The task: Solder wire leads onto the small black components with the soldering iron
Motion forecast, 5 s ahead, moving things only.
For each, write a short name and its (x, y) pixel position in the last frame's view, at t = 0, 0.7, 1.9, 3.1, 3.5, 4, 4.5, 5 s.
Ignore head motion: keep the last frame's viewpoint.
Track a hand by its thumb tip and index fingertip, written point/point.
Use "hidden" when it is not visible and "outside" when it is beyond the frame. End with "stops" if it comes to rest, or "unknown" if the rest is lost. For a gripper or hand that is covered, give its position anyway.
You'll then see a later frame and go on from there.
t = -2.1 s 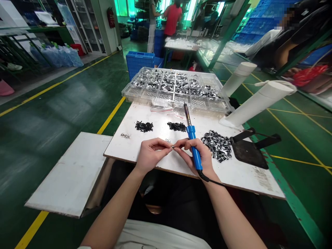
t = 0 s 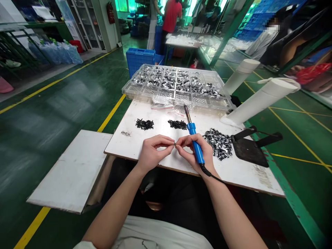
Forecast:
blue soldering iron: (193, 134) (194, 135) (195, 134) (199, 123) (190, 120) (190, 119) (205, 138) (207, 143)
small black and silver component: (175, 144) (175, 144) (175, 142) (174, 136) (173, 141) (172, 142) (174, 141) (176, 144)
left hand: (175, 147)/(176, 145) (174, 147)/(177, 145) (173, 144)/(177, 143) (174, 143)/(175, 138) (174, 144)/(174, 140) (173, 144)/(175, 142) (176, 146)/(174, 140) (178, 148)/(176, 142)
right hand: (177, 146)/(187, 146) (177, 147)/(187, 145) (177, 145)/(188, 144) (194, 137)/(189, 136) (194, 136)/(185, 133) (191, 134)/(185, 133) (184, 141)/(198, 142) (185, 147)/(199, 149)

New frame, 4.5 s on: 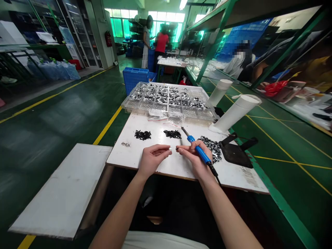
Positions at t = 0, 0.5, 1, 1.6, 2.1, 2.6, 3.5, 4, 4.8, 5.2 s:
left hand: (172, 152)/(171, 148) (174, 154)/(172, 150) (174, 155)/(173, 149) (173, 154)/(175, 151) (174, 155)/(176, 152) (173, 154)/(176, 152) (173, 155)/(174, 152) (173, 155)/(172, 153) (174, 155)/(174, 154) (175, 157)/(175, 153)
right hand: (179, 148)/(191, 149) (180, 154)/(192, 155) (178, 154)/(188, 156) (176, 154)/(186, 154) (176, 155)/(185, 154) (176, 154)/(185, 154) (176, 155)/(185, 155) (175, 156)/(182, 157) (177, 155)/(185, 155) (178, 155)/(187, 153)

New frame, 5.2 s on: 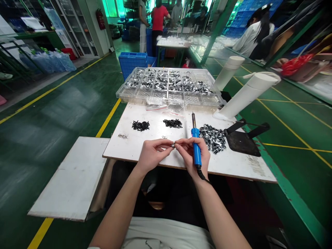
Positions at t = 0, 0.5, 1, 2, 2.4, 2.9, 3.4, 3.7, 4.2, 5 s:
blue soldering iron: (196, 139) (195, 139) (193, 139) (193, 139) (195, 139) (229, 146) (227, 121) (237, 119) (226, 132) (216, 134)
left hand: (174, 148)/(174, 144) (174, 149)/(174, 142) (171, 146)/(172, 143) (175, 150)/(175, 142) (176, 150)/(175, 142) (174, 146)/(171, 138) stops
right hand: (177, 146)/(187, 143) (176, 149)/(186, 145) (175, 149)/(184, 145) (176, 146)/(183, 145) (177, 145)/(184, 144) (279, 158)/(227, 132) (219, 120)/(222, 115) (237, 114)/(231, 114) (238, 127)/(222, 128) (220, 129)/(209, 131)

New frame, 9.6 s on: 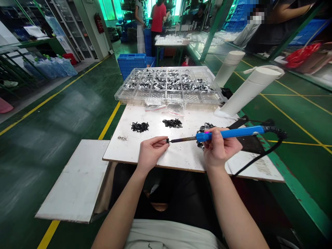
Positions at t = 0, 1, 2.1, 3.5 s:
blue soldering iron: (215, 136) (214, 136) (213, 136) (257, 154)
small black and silver component: (168, 140) (168, 141) (168, 141) (204, 143)
left hand: (170, 145)/(168, 138) (171, 145)/(169, 138) (170, 145)/(168, 138) (197, 148)/(206, 145)
right hand: (215, 130)/(207, 132) (213, 130)/(206, 132) (214, 130)/(205, 133) (244, 157)/(250, 149)

